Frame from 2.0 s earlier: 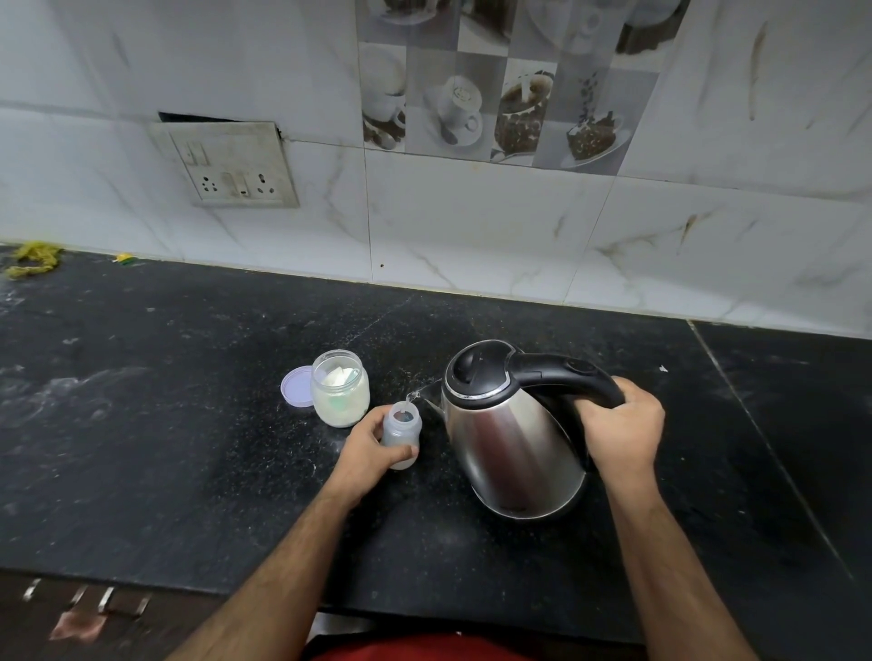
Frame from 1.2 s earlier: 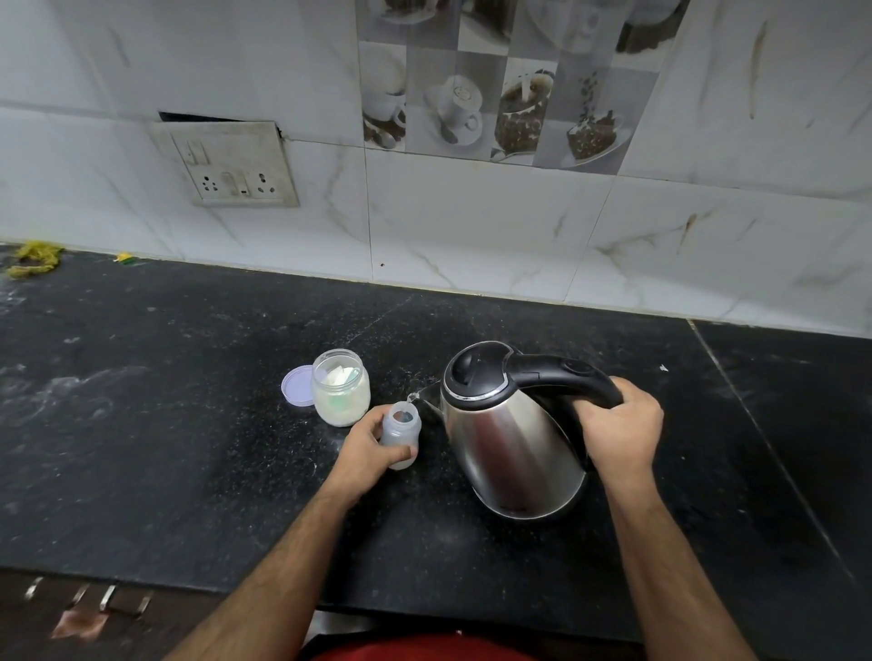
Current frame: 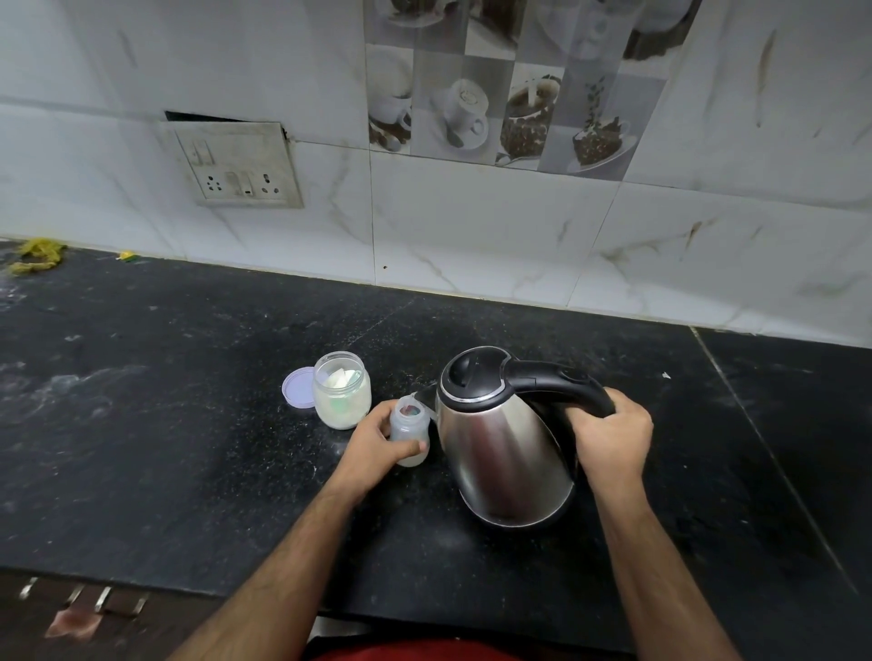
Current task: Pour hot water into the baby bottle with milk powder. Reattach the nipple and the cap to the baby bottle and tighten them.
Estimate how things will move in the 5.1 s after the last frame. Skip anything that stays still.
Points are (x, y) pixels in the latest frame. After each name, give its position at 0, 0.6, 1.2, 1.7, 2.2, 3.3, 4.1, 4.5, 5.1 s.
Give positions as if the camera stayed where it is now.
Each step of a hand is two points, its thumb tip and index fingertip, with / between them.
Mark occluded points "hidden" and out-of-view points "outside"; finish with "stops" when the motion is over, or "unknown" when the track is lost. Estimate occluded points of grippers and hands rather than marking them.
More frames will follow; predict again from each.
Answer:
steel electric kettle: (501, 440) (504, 394) (487, 292) (477, 304) (470, 312) stops
clear baby bottle: (409, 431) (409, 425) (416, 415) (421, 403) (423, 403) (414, 437) (406, 457) (403, 468) (399, 469)
bottle nipple with turquoise ring: hidden hidden (463, 408) (463, 408) (463, 408) (463, 408) (457, 421) (419, 429) (406, 447)
left hand: (426, 450)/(416, 408) (424, 443)/(413, 404) (428, 434)/(420, 398) (433, 423)/(424, 387) (435, 423)/(426, 386) (427, 459)/(420, 417) (418, 482)/(413, 437) (416, 489)/(413, 448) (416, 491)/(414, 450)
right hand: (571, 406)/(580, 418) (585, 375)/(593, 378) (547, 283)/(558, 277) (522, 303)/(531, 293) (518, 311)/(524, 300) (462, 420)/(479, 383) (447, 436)/(459, 414) (409, 449)/(420, 415) (399, 465)/(409, 434)

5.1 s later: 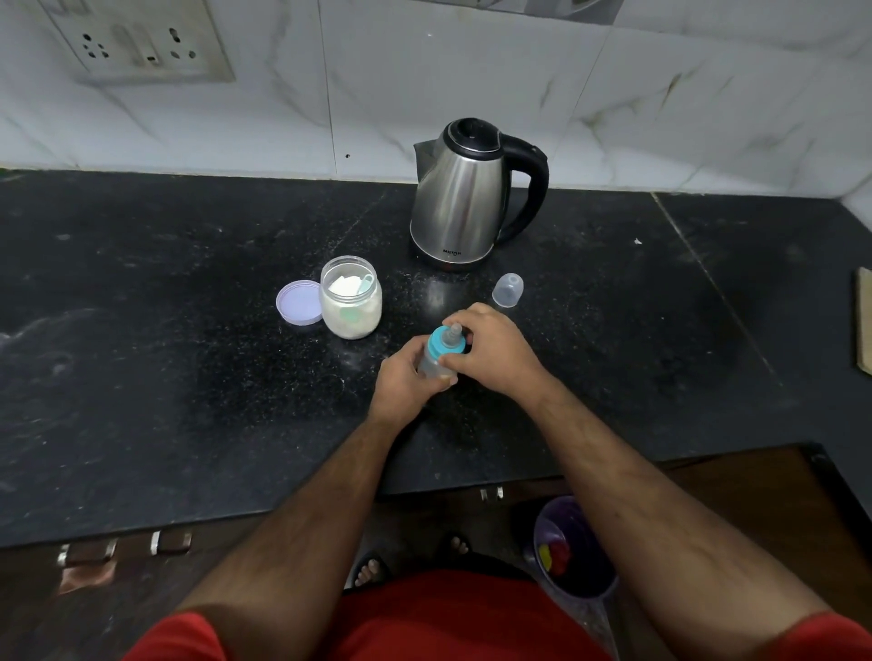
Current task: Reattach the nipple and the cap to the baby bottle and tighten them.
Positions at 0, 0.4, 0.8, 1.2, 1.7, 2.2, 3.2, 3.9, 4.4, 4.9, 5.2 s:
right hand: (443, 358)/(444, 328) (429, 350)/(461, 335) (446, 365)/(433, 314) (428, 362)/(444, 319) (429, 362)/(446, 324) (437, 369)/(437, 318) (428, 354)/(447, 335) (429, 356)/(441, 334) (431, 361)/(434, 339) (429, 348)/(445, 331) (428, 364)/(446, 323)

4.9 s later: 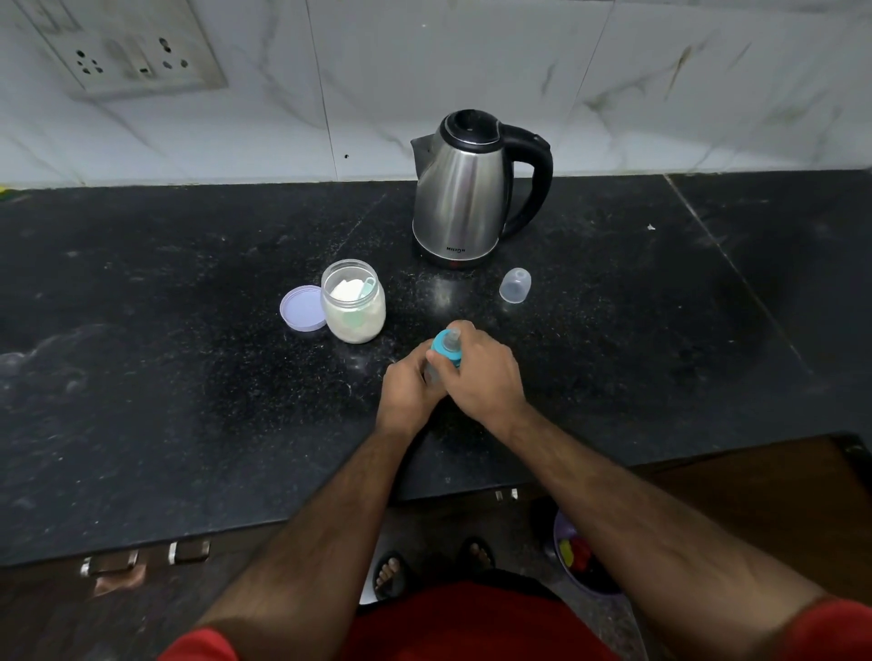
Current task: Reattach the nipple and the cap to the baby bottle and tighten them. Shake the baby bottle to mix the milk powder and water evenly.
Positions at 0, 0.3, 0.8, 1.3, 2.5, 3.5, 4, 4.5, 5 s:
clear baby bottle: (436, 371) (440, 373) (446, 370) (445, 369) (436, 393) (437, 398) (436, 397) (446, 397) (539, 381)
bottle nipple with turquoise ring: (447, 345) (451, 347) (446, 346) (442, 347) (438, 367) (439, 371) (440, 370) (451, 368) (546, 330)
clear bottle cap: (515, 285) (515, 285) (515, 285) (516, 281) (454, 344) (442, 362) (441, 356) (453, 353) (550, 310)
left hand: (456, 375)/(450, 345) (460, 385)/(451, 347) (463, 385)/(444, 341) (461, 386)/(442, 345) (453, 408)/(434, 361) (442, 406)/(428, 365) (414, 424)/(397, 387) (419, 456)/(410, 426) (486, 423)/(451, 379)
right hand: (433, 351)/(450, 333) (433, 368)/(450, 324) (517, 311)/(534, 291) (514, 292)/(520, 266) (452, 361)/(453, 324) (443, 378)/(439, 339) (454, 404)/(466, 337) (435, 402)/(451, 358) (529, 370)/(557, 298)

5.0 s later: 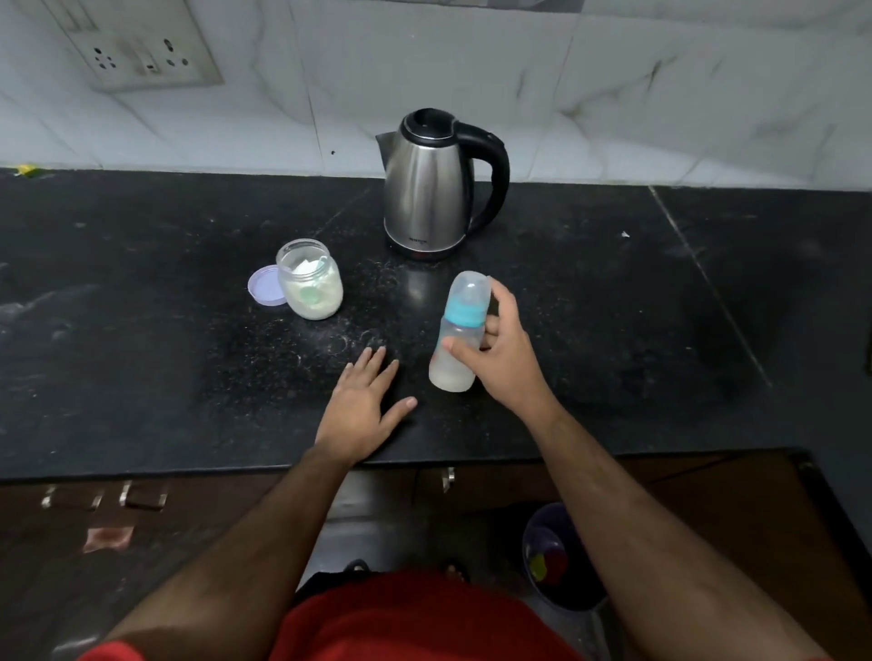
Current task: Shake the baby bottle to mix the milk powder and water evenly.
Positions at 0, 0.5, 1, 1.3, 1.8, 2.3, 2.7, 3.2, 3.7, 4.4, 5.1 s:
clear baby bottle: (456, 357) (506, 309) (477, 368) (494, 353) (491, 390) (498, 358) (482, 382) (495, 362) (486, 365) (483, 376) (491, 373)
bottle nipple with turquoise ring: (466, 309) (542, 268) (504, 316) (528, 304) (509, 330) (533, 307) (506, 323) (527, 308) (524, 313) stops
clear bottle cap: (470, 290) (557, 253) (514, 299) (541, 290) (516, 310) (547, 291) (516, 306) (540, 292) (538, 298) (527, 303) (531, 301)
right hand: (444, 344)/(480, 280) (518, 287)/(572, 246) (485, 340)/(522, 287) (513, 326)/(540, 284) (500, 359)/(517, 295) (519, 332)/(541, 286) (492, 346)/(514, 296) (517, 328)/(537, 285) (506, 332)/(533, 292) (504, 343)/(522, 296) (502, 339)/(526, 293)

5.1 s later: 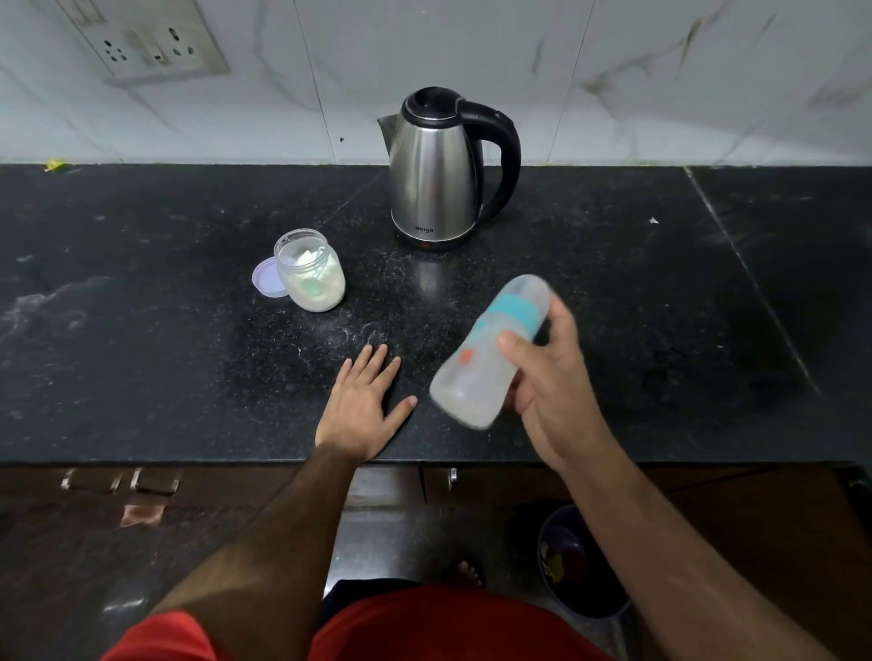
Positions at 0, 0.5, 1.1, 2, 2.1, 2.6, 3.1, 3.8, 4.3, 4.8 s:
clear baby bottle: (481, 373) (482, 374) (472, 375) (500, 343) (493, 348) (472, 388) (499, 343) (494, 345) (491, 353) (476, 384)
bottle nipple with turquoise ring: (515, 312) (512, 309) (498, 311) (540, 287) (535, 292) (495, 322) (545, 296) (535, 290) (534, 293) (504, 316)
clear bottle cap: (526, 294) (523, 289) (508, 292) (555, 272) (551, 276) (504, 298) (562, 283) (550, 273) (548, 277) (515, 293)
right hand: (490, 337)/(524, 285) (498, 334)/(522, 282) (488, 333)/(511, 279) (521, 308)/(547, 265) (515, 314)/(542, 270) (484, 346)/(509, 287) (526, 313)/(550, 277) (517, 311)/(543, 269) (517, 320)/(542, 272) (493, 343)/(520, 282)

